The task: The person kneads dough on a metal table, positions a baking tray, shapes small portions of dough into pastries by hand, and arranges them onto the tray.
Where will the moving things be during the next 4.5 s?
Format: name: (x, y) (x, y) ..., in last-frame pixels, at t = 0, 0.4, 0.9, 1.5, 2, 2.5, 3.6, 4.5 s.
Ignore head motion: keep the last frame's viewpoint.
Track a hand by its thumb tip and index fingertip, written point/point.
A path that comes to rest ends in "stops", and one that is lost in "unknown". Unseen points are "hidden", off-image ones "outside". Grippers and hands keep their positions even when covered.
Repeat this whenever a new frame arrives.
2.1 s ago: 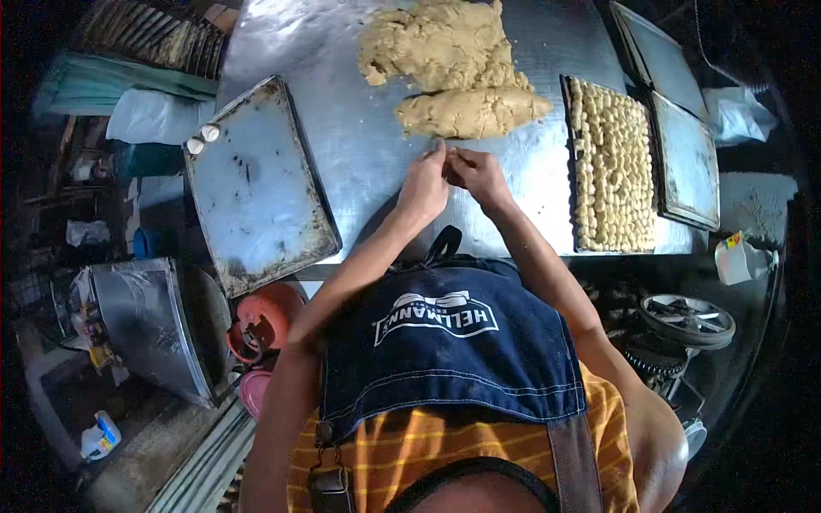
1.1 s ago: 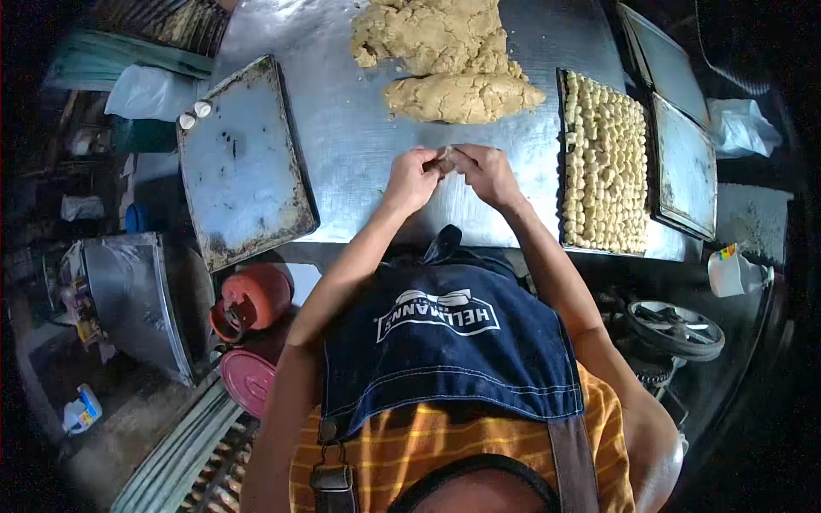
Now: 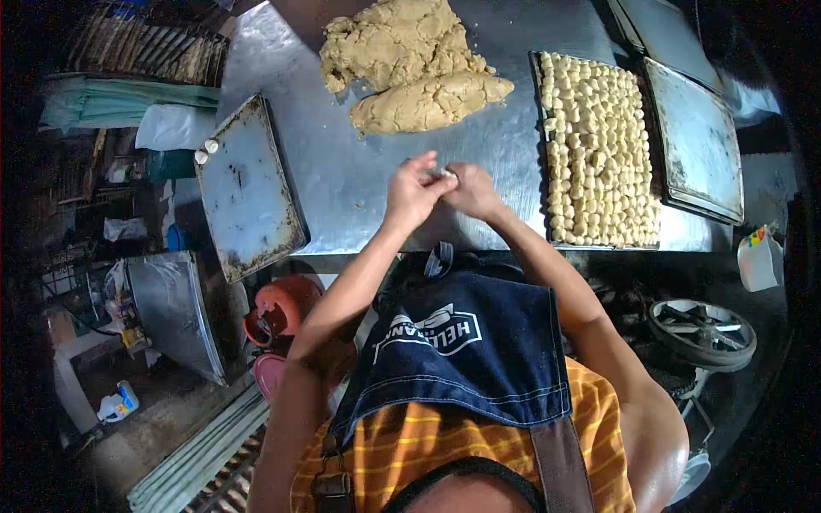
small dough pastry: (448, 176) (444, 177) (439, 180) (434, 182) (333, 169) (213, 138) (219, 134) (219, 134)
left hand: (451, 188)/(455, 182) (443, 187)/(452, 176) (362, 171)/(355, 152) (389, 131)/(341, 121) (249, 178)/(241, 171) (212, 160)/(205, 149) (364, 163)/(344, 146) (354, 127)/(349, 117)
right hand: (443, 183)/(446, 172) (459, 153)/(477, 144) (433, 132)/(467, 115) (441, 195)/(439, 171) (341, 173)/(343, 163) (215, 140)/(213, 135) (549, 105)/(552, 99) (467, 139)/(500, 117)

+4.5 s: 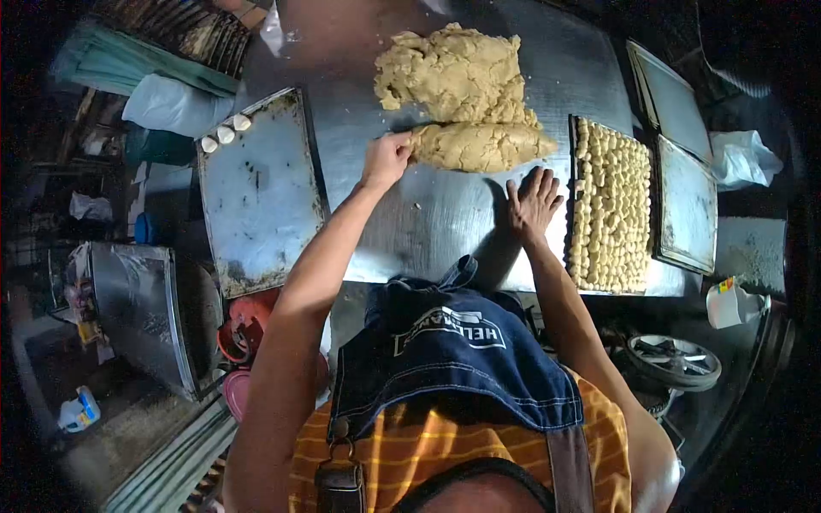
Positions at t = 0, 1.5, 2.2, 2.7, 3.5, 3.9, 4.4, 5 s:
small dough pastry: hidden (462, 200) (471, 216) (476, 211) (466, 206) (461, 201) (483, 214) (514, 221)
left hand: (412, 153)/(404, 140) (403, 178)/(409, 170) (427, 190)/(415, 173) (429, 205)/(428, 193) (465, 209)/(462, 198) (463, 206)/(464, 195) (479, 211)/(479, 209) (513, 233)/(517, 226)
right hand: (510, 187)/(540, 171) (471, 191)/(464, 190) (474, 211)/(465, 209) (484, 214)/(478, 206) (472, 212)/(465, 198) (474, 200)/(469, 194) (491, 206)/(489, 200) (490, 240)/(490, 234)

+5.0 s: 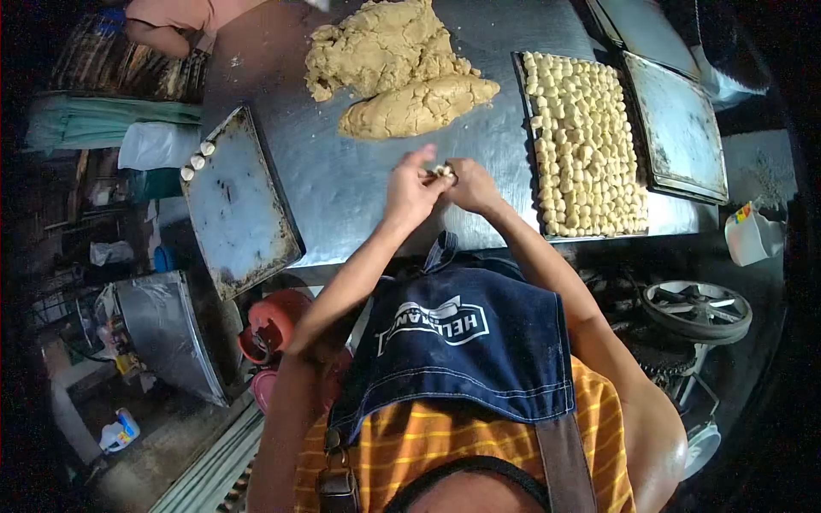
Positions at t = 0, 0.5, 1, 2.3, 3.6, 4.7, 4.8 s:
small dough pastry: (444, 173) (454, 177) hidden (226, 157) (216, 140) stops
left hand: (449, 186)/(454, 179) (438, 181)/(445, 177) (346, 192)/(347, 181) (205, 160)/(195, 146) (366, 168)/(347, 151) (348, 133)/(342, 112) (346, 133)/(341, 114)
right hand: (438, 200)/(441, 194) (451, 144)/(473, 137) (424, 139)/(464, 118) (230, 157)/(230, 149) (522, 117)/(522, 113) (454, 134)/(480, 117) (440, 130)/(478, 106)

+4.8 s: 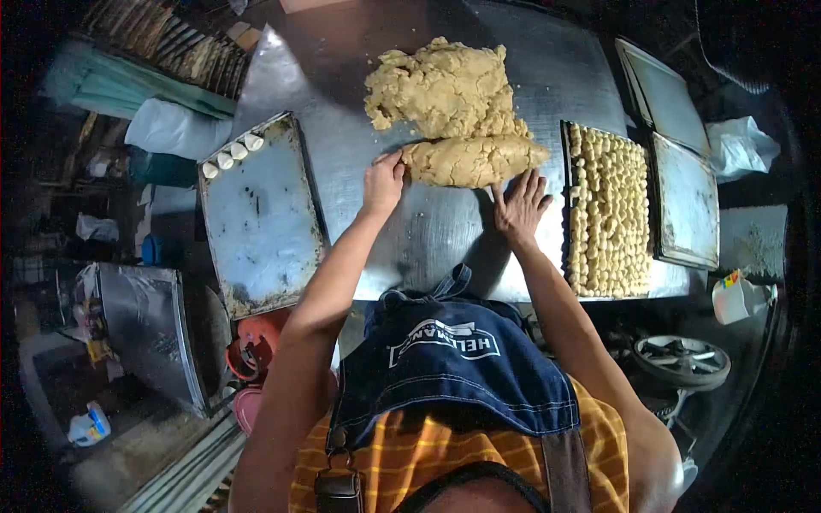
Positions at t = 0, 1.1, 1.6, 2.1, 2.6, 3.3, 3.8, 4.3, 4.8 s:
small dough pastry: hidden (477, 221) (440, 219) (448, 215) (440, 210) (452, 223) hidden hidden hidden
left hand: (404, 170)/(401, 149) (415, 199)/(414, 193) (432, 221)/(431, 205) (448, 221)/(446, 204) (436, 219)/(439, 204) (454, 227)/(452, 222) (468, 236)/(472, 233) (495, 234)/(498, 229) (401, 221)/(405, 209)
right hand: (495, 186)/(531, 169) (484, 210)/(477, 211) (440, 210)/(438, 216) (453, 210)/(447, 203) (449, 220)/(442, 214) (470, 220)/(467, 216) (465, 250)/(469, 251) (513, 233)/(517, 231) (487, 188)/(515, 176)

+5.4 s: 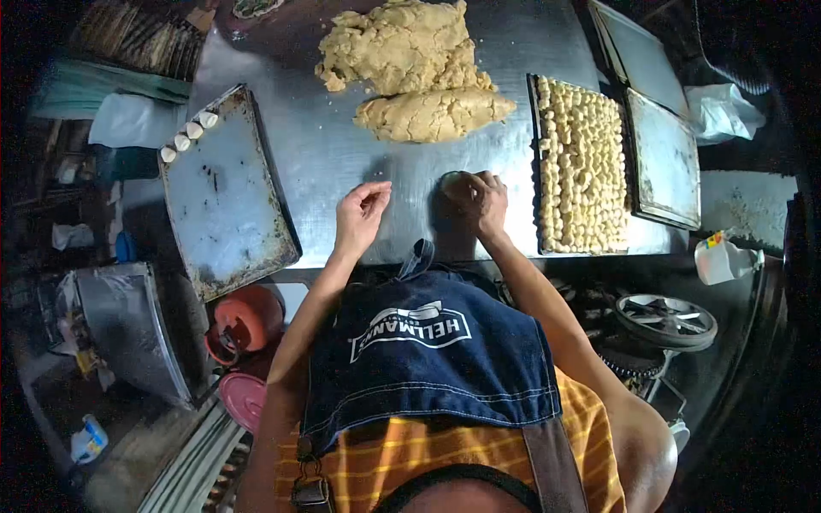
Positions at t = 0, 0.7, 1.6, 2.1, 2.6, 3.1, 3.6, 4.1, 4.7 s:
small dough pastry: (458, 186) (334, 165) (215, 112) stops
small dough pastry: hidden hidden hidden hidden hidden (473, 171) (475, 180) (477, 189) (458, 177)
left hand: (386, 195)/(388, 185) (235, 165)/(232, 146) (209, 139)/(207, 126) (356, 181)/(349, 161) (374, 175)/(359, 158) (368, 114)/(358, 105) (354, 123)/(350, 118) (356, 123)/(356, 117) (356, 142)/(361, 132)
right hand: (461, 188)/(463, 170) (340, 168)/(342, 156) (223, 128)/(221, 117) (458, 159)/(454, 150) (568, 122)/(570, 124) (476, 168)/(489, 157) (454, 153)/(491, 131) (482, 197)/(480, 181) (467, 167)/(458, 166)

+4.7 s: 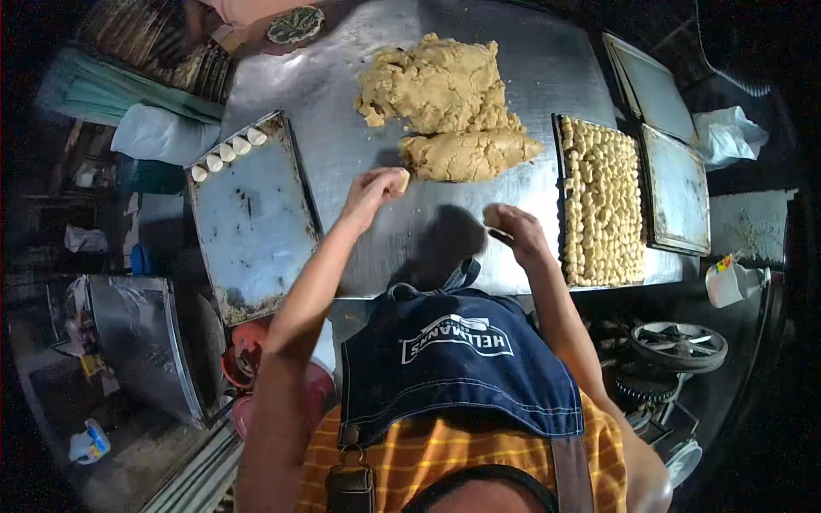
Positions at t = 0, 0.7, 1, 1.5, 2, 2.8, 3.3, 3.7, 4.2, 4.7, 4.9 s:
small dough pastry: (493, 217) (434, 210) (434, 200) (452, 217) (453, 225) (489, 215) (487, 230) (488, 232) (489, 234) (421, 214) (298, 168)
left hand: (398, 179)/(401, 170) (424, 213)/(419, 198) (431, 200)/(428, 186) (448, 224)/(450, 211) (451, 231)/(451, 223) (490, 226)/(495, 216) (456, 227)/(465, 210) (411, 232)/(414, 219) (425, 258)/(425, 245) (313, 215)/(311, 196) (257, 158)/(252, 137)
right hand: (503, 207)/(492, 206) (439, 207)/(428, 205) (439, 196)/(430, 191) (460, 224)/(453, 214) (468, 216)/(463, 215) (490, 232)/(498, 227) (485, 183)/(503, 180) (475, 185)/(500, 171) (498, 242)/(497, 228) (430, 218)/(430, 208) (308, 170)/(311, 161)

